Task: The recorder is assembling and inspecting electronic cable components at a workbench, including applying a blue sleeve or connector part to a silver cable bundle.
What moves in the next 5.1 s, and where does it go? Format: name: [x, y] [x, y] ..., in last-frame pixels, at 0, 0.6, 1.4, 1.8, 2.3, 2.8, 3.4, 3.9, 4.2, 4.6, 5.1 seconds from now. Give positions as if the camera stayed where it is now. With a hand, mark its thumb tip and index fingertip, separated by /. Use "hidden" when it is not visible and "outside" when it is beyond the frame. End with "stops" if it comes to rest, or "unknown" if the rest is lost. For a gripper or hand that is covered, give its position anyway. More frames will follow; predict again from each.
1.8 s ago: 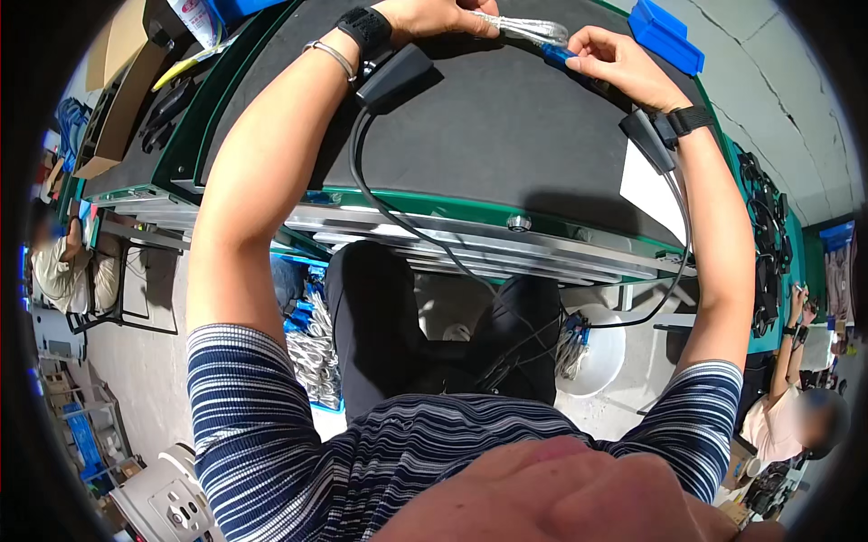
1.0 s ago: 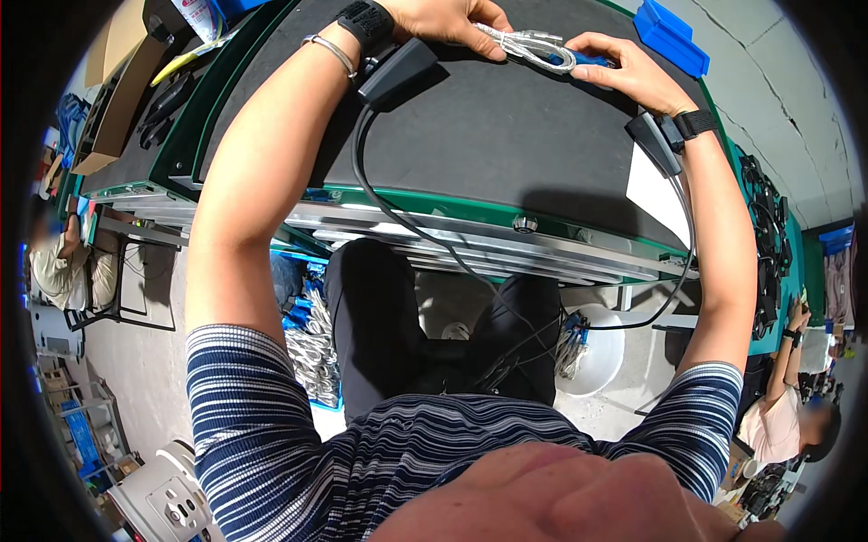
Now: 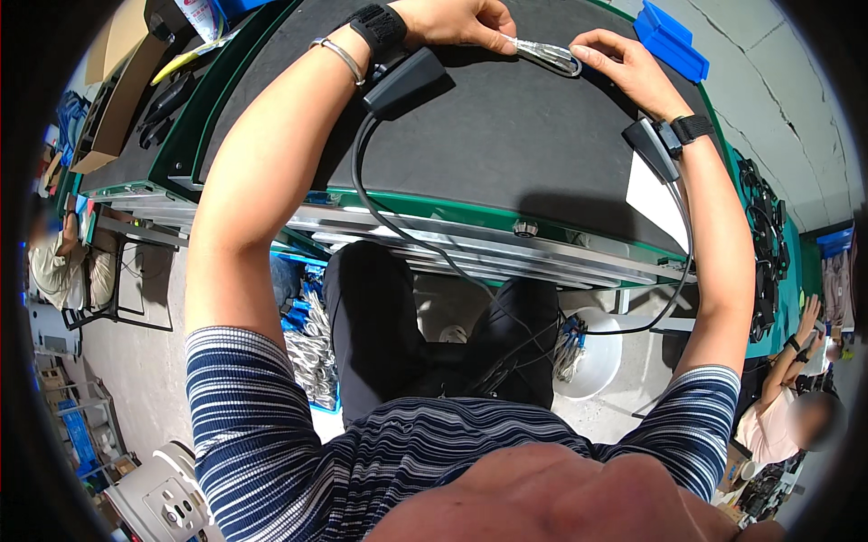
coiled silver cable with blue connector: [533, 51] [530, 39] [526, 50] [530, 52] [532, 58] [533, 55] [541, 61] stops
left hand: [516, 50]/[501, 43] [518, 19]/[505, 20] [517, 20]/[503, 20] [516, 48]/[499, 50] [524, 63]/[514, 55] [523, 62]/[523, 47] [540, 65]/[518, 64] [534, 81]/[514, 64] [541, 84]/[517, 69] [546, 85]/[520, 70] [533, 69]/[527, 46]
right hand: [577, 55]/[572, 49] [580, 48]/[582, 37] [582, 43]/[583, 37] [567, 65]/[566, 57] [566, 68]/[568, 62] [564, 75]/[567, 58] [565, 65]/[571, 60] [563, 75]/[557, 62] [561, 82]/[557, 70] [558, 84]/[560, 75] [559, 90]/[561, 60]

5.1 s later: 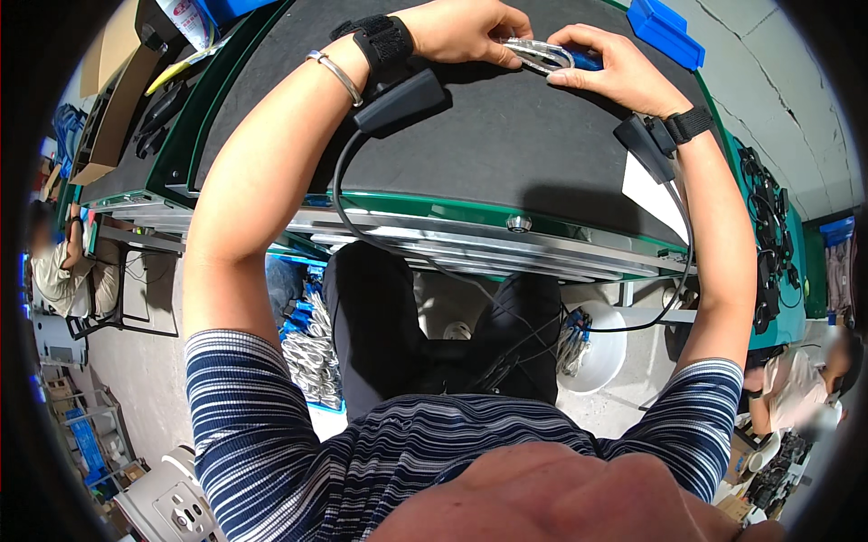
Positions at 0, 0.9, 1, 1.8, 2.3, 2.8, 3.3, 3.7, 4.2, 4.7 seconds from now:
left hand: [524, 62]/[517, 39] [533, 74]/[516, 51] [537, 72]/[515, 51] [531, 65]/[512, 47] [536, 75]/[511, 56] [534, 47]/[512, 20] [524, 54]/[506, 27] [520, 59]/[494, 32] [515, 57]/[500, 31] [505, 45]/[489, 32]
right hand: [551, 83]/[552, 52] [548, 71]/[547, 56] [547, 70]/[547, 56] [569, 29]/[546, 48] [572, 28]/[548, 52] [589, 10]/[563, 31] [599, 6]/[575, 29] [609, 3]/[585, 24] [597, 9]/[573, 28] [605, 6]/[578, 30]

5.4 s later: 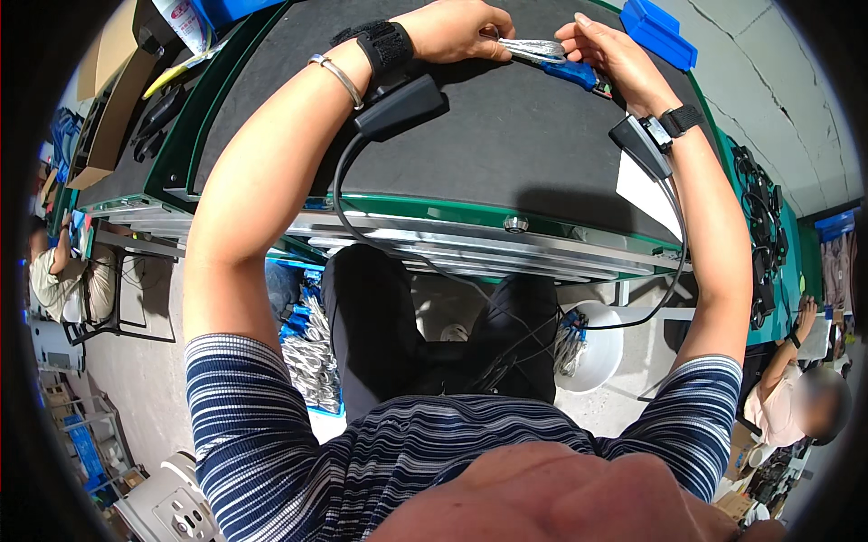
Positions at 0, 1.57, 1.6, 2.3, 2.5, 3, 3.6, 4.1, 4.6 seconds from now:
left hand: [510, 57]/[499, 37] [500, 40]/[485, 31] [500, 47]/[486, 34] [503, 54]/[498, 38] [499, 57]/[499, 40] [495, 53]/[495, 36] [502, 60]/[486, 42] [512, 51]/[493, 37] [522, 47]/[492, 26]
right hand: [580, 19]/[560, 39] [555, 58]/[551, 38] [555, 58]/[551, 38] [557, 68]/[549, 33] [558, 65]/[552, 38] [558, 68]/[554, 43] [557, 72]/[549, 47] [556, 80]/[561, 45] [558, 59]/[556, 47]

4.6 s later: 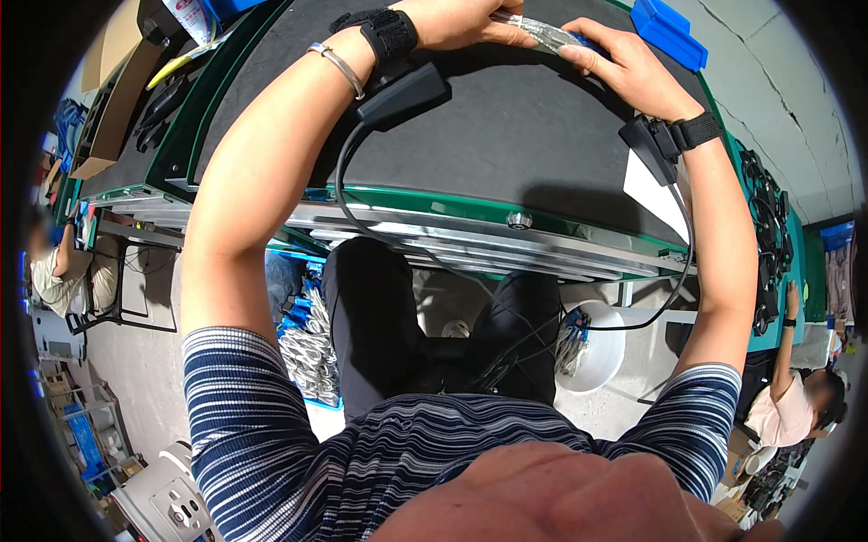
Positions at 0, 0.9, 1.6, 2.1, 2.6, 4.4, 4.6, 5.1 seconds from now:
coiled silver cable with blue connector: [538, 31] [543, 33] [296, 294] [263, 351] [297, 367] hidden hidden hidden
left hand: [526, 40]/[496, 19] [538, 38]/[505, 24] [161, 158]/[166, 133] [274, 347]/[274, 353] [311, 359]/[308, 359] [277, 365]/[278, 363] [266, 365]/[267, 363] [237, 311]/[239, 304]
right hand: [563, 53]/[561, 41] [576, 36]/[559, 48] outside/[586, 11] [631, 2]/[609, 7] [632, 2]/[610, 3] [534, 339]/[538, 343] [536, 336]/[535, 346] [560, 340]/[556, 347]

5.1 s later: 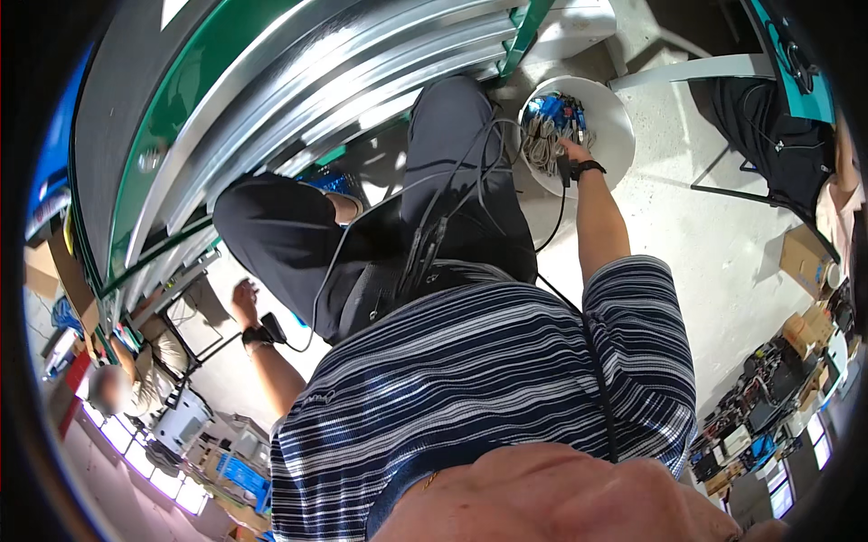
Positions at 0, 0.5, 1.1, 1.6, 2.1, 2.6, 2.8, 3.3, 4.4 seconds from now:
coiled silver cable with blue connector: [570, 133] [625, 132] hidden hidden hidden hidden hidden hidden hidden
left hand: [245, 283]/[245, 277] [199, 235]/[196, 223] [151, 62]/[153, 38] unknown
right hand: [556, 139]/[557, 148] [632, 129]/[630, 139] unknown

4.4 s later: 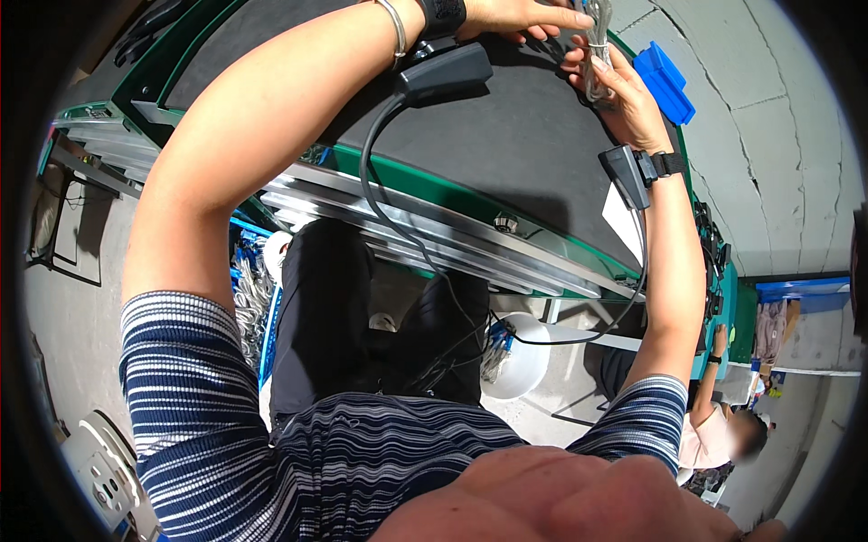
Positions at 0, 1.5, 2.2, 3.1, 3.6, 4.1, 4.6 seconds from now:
coiled silver cable with blue connector: [597, 43] [586, 37] [569, 49] [572, 53] [584, 54] [575, 54] [573, 38]
left hand: [587, 19]/[577, 20] [580, 55]/[550, 45] [538, 64]/[528, 43] [574, 76]/[545, 75] [570, 63]/[556, 54] [560, 68]/[541, 52] [560, 52]/[536, 40]
right hand: [596, 58]/[572, 41] [628, 45]/[581, 29] [605, 48]/[573, 52] [589, 58]/[579, 31] [617, 41]/[573, 53] [607, 43]/[568, 54] [631, 40]/[571, 47]

